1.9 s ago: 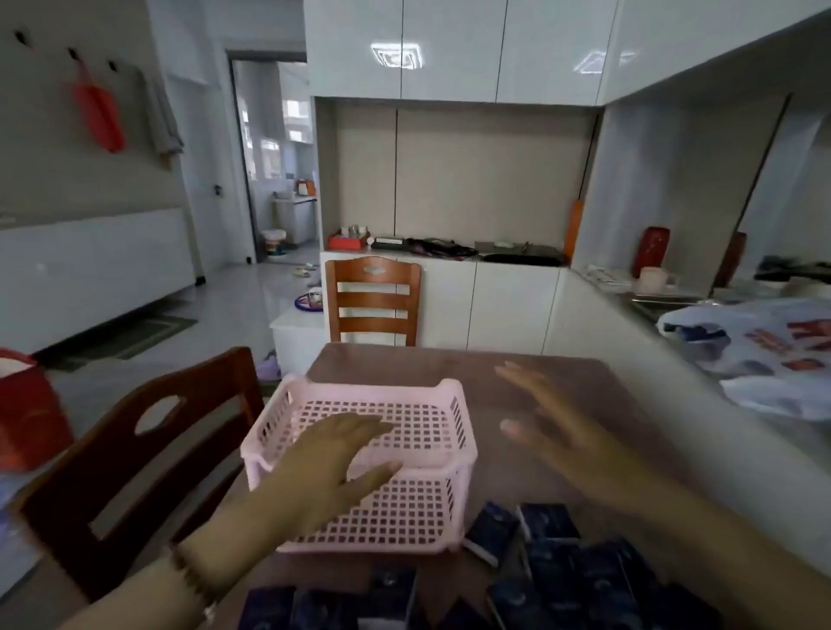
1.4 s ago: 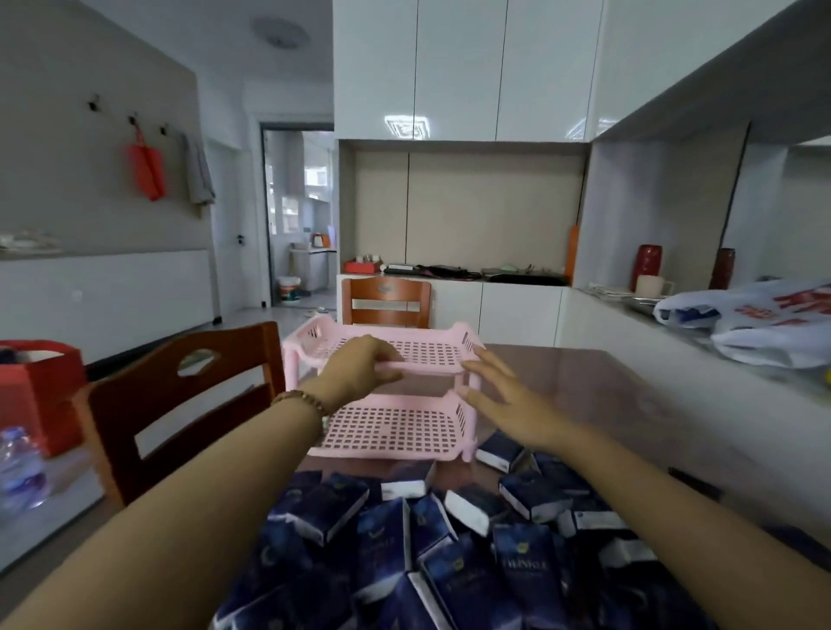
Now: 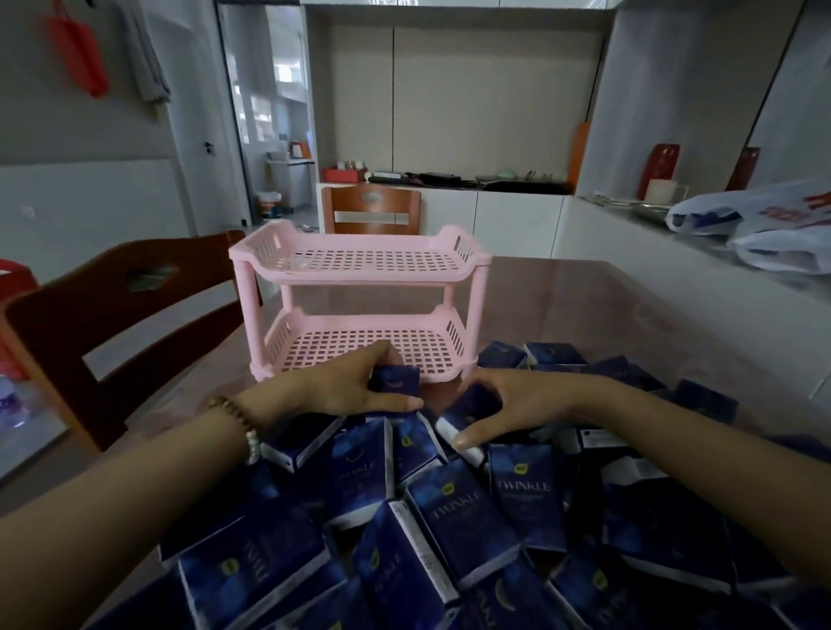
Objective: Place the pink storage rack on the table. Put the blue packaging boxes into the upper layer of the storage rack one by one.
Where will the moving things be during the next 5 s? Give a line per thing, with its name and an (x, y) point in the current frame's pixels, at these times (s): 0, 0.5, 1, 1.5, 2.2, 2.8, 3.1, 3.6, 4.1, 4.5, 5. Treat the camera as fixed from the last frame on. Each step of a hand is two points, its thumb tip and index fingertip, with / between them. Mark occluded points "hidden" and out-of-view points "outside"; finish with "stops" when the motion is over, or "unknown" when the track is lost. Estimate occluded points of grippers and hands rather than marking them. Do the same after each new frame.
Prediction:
blue Twinkle tissue pack: (393, 386) (379, 327) (287, 169) (296, 215) (303, 225) stops
blue Twinkle tissue pack: (467, 420) (479, 345) (397, 190) (356, 224) (350, 232) (353, 224) (354, 227) (366, 201) (354, 223) stops
left hand: (416, 403)/(399, 377) (395, 315)/(405, 295) (295, 156)/(306, 138) (300, 202)/(310, 195) (309, 213)/(321, 203) (311, 208)/(318, 204) (310, 218)/(316, 211) (312, 215)/(316, 207) (311, 215)/(317, 207) (312, 216)/(316, 202) (309, 208)/(311, 191)
right hand: (450, 441)/(437, 401) (477, 334)/(461, 328) (389, 182)/(390, 180) (356, 218)/(354, 206) (347, 223)/(346, 212) (345, 215)/(347, 206) (348, 231)/(342, 215) (355, 212)/(359, 204) (356, 218)/(353, 215) (352, 229)/(346, 218) (348, 220)/(349, 206)

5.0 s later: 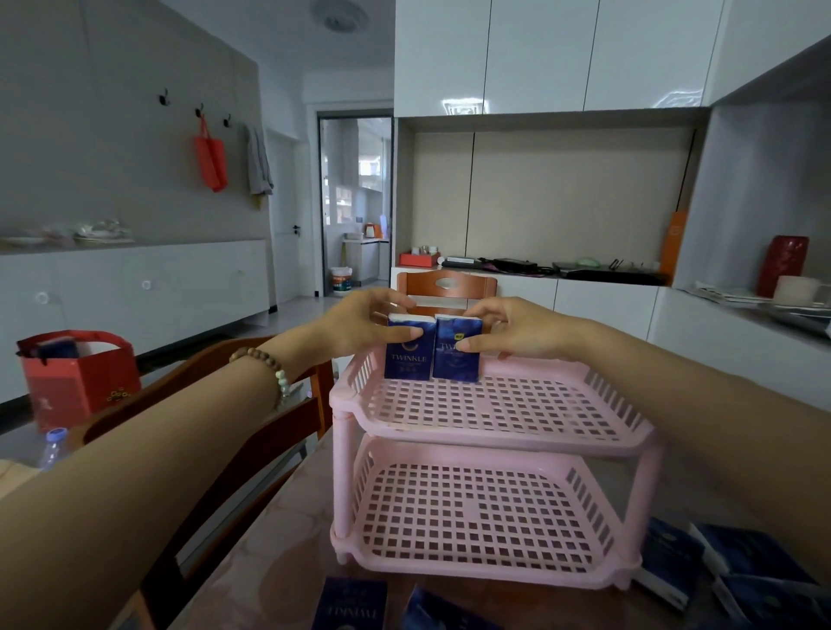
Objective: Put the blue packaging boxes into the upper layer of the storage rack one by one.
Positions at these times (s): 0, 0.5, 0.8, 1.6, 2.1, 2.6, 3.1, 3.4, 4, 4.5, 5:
blue Twinkle tissue pack: (457, 348) (462, 372) (462, 372) (462, 372) (462, 372) (462, 372) (462, 372) (462, 372) (458, 375) (459, 375) (457, 355)
blue Twinkle tissue pack: hidden outside outside outside (424, 553) (475, 379) (508, 325) (519, 336) (507, 361) (507, 362) (514, 347)
blue Twinkle tissue pack: hidden hidden outside outside (534, 628) (568, 439) (564, 351) (572, 354) (560, 369) (560, 371) (565, 356)
left hand: (415, 329)/(415, 307) (408, 320)/(400, 293) (429, 412)/(428, 382) outside/(426, 616) (439, 584)/(460, 551) (516, 405)/(532, 371) (469, 280)/(459, 292) (467, 345)/(454, 322) (458, 377)/(448, 346) (452, 385)/(439, 350) (444, 363)/(438, 340)
right hand: (458, 344)/(456, 324) (475, 343)/(473, 310) (525, 403)/(501, 355) outside (526, 618)/(504, 539) (517, 352)/(499, 347) (535, 297)/(529, 303) (542, 311)/(534, 320) (523, 332)/(515, 338) (525, 334)/(514, 338) (531, 320)/(521, 323)

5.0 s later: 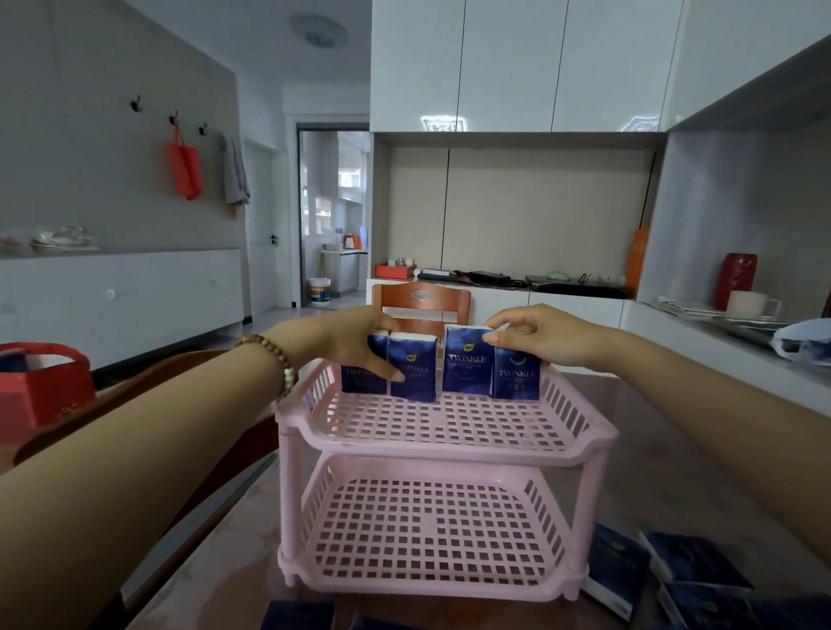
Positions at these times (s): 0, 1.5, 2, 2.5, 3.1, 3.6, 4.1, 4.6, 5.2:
blue Twinkle tissue pack: outside outside outside outside outside outside (440, 433) (380, 337) (364, 355)
blue Twinkle tissue pack: outside outside outside outside outside outside (480, 498) (451, 352) (436, 361)
left hand: (401, 376)/(397, 353) (407, 350)/(402, 332) (400, 323)/(394, 287) outside/(397, 508) outside outside (472, 501)/(462, 427) (369, 329)/(364, 323) (355, 339)/(351, 322)
right hand: (485, 334)/(476, 336) (471, 353)/(466, 340) (480, 327)/(467, 289) outside/(481, 536) outside outside (487, 512)/(458, 442) (463, 333)/(448, 302) (434, 343)/(435, 329)

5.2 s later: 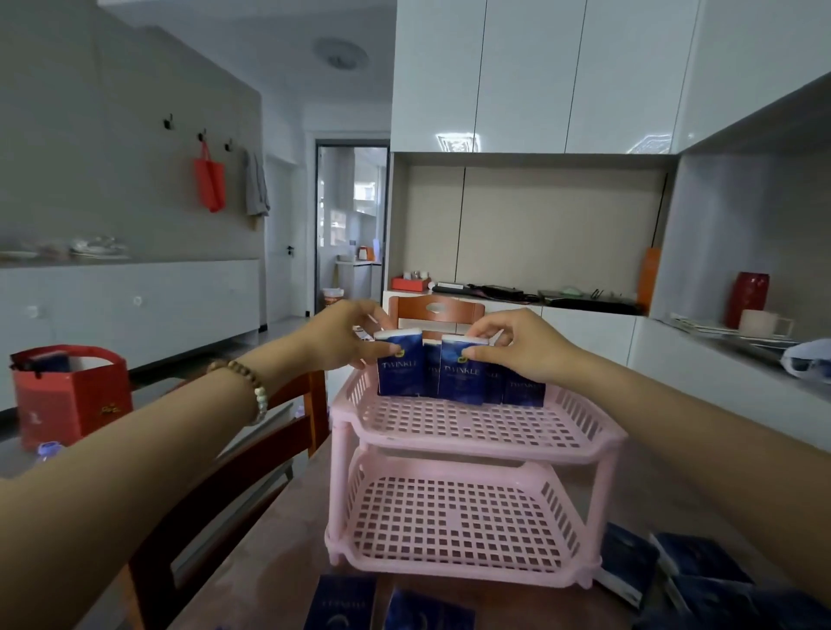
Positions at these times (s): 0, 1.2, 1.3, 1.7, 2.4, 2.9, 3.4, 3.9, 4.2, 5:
blue Twinkle tissue pack: (400, 362) (398, 373) (399, 373) (399, 385) stops
blue Twinkle tissue pack: (464, 369) (442, 378) (442, 378) (444, 386) stops
blue Twinkle tissue pack: (341, 604) (341, 604) (341, 604) (341, 604) (343, 604) (338, 601) (360, 519) (456, 377) (483, 349) (503, 372)
blue Twinkle tissue pack: (430, 613) (430, 613) (430, 613) (430, 613) (430, 613) (428, 622) (463, 538) (562, 398) (593, 347) (558, 370)
left hand: (393, 348)/(389, 332) (394, 353)/(394, 333) (394, 354)/(393, 332) (387, 401)/(388, 355) (349, 624)/(360, 570) outside/(339, 571) (372, 545)/(382, 519) (466, 365)/(476, 359) (488, 337)/(484, 295) (510, 359)/(508, 335)
right hand: (463, 352)/(463, 340) (443, 360)/(448, 343) (445, 360)/(450, 343) (460, 393)/(451, 350) (426, 613)/(428, 582) outside/(429, 601) (445, 551)/(437, 514) (561, 389)/(546, 354) (595, 330)/(580, 310) (554, 362)/(552, 342)

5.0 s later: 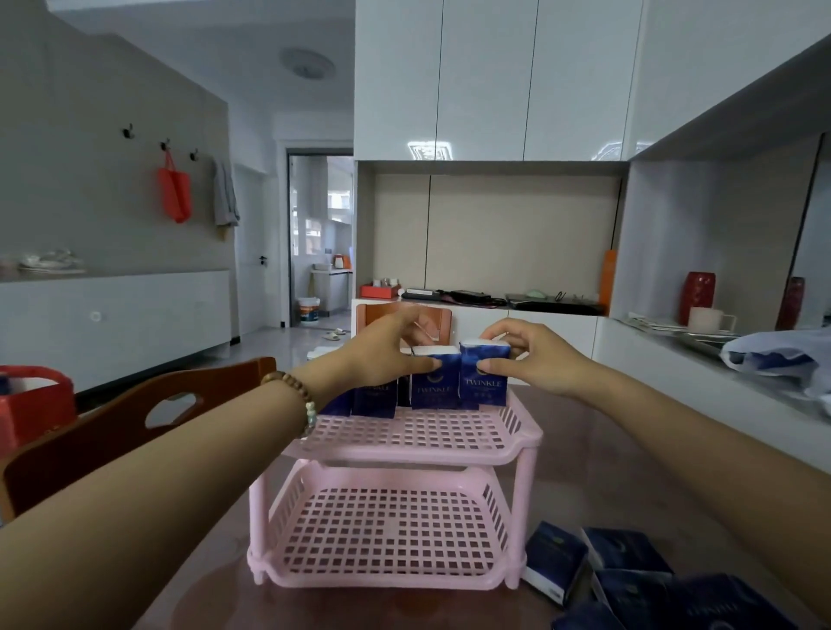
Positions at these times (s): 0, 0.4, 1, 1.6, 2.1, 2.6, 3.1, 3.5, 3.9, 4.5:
blue Twinkle tissue pack: (435, 377) (420, 384) (417, 385) stops
blue Twinkle tissue pack: (484, 373) (470, 384) (463, 388) stops
blue Twinkle tissue pack: outside outside outside outside outside outside outside (252, 552) (301, 402) (323, 368)
blue Twinkle tissue pack: outside outside outside outside outside outside outside (341, 580) (397, 418) (382, 368)
left hand: (437, 364)/(437, 339) (425, 369)/(431, 358) (420, 370)/(424, 349) (406, 382)/(405, 342) (202, 617)/(244, 500) outside outside (202, 607)/(239, 518) (275, 402)/(271, 364) (316, 359)/(325, 346)
right hand: (480, 365)/(478, 345) (468, 378)/(467, 359) (462, 380)/(478, 353) (470, 374)/(472, 330) (293, 609)/(289, 522) outside outside (323, 619)/(323, 541) (382, 400)/(378, 386) (380, 348)/(379, 337)

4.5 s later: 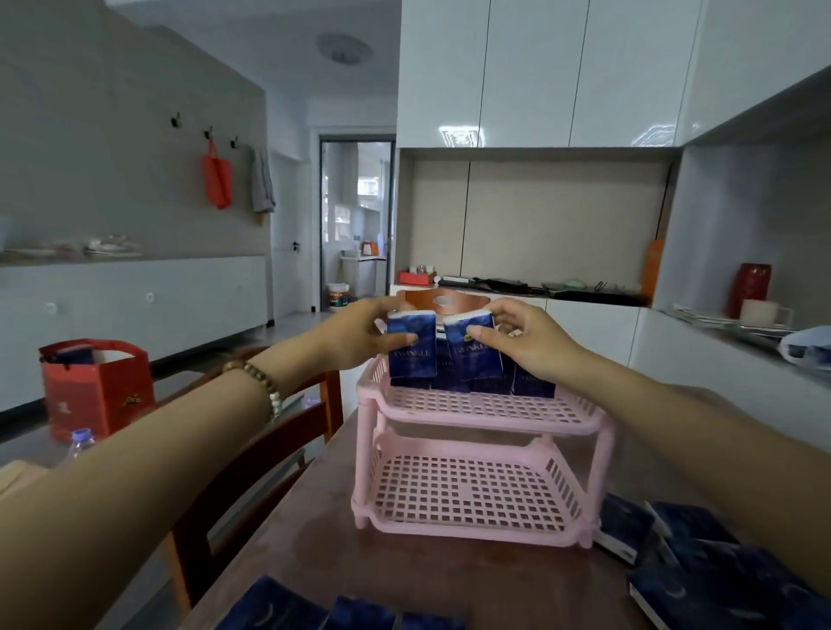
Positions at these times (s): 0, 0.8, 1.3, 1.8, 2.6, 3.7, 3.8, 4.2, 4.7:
blue Twinkle tissue pack: (412, 344) (412, 366) (413, 365) (421, 373) stops
blue Twinkle tissue pack: (473, 346) (457, 369) (457, 368) (463, 373) stops
blue Twinkle tissue pack: (360, 616) (360, 616) (360, 616) (360, 616) outside (419, 442) (444, 411) (497, 341) (500, 358)
blue Twinkle tissue pack: (431, 622) (431, 622) (431, 622) (431, 622) outside (517, 451) (542, 411) (584, 355) (557, 358)
left hand: (413, 336)/(418, 324) (408, 350)/(414, 332) (408, 352)/(412, 328) (395, 374)/(391, 342) outside/(362, 594) (424, 430)/(434, 418) (454, 390)/(464, 381) (514, 324)/(518, 319) (516, 341)/(508, 331)
right hand: (471, 327)/(470, 317) (461, 350)/(456, 337) (461, 356)/(454, 332) (458, 379)/(448, 349) outside (523, 464)/(504, 445) (549, 415)/(544, 401) (599, 348)/(586, 331) (570, 337)/(566, 327)

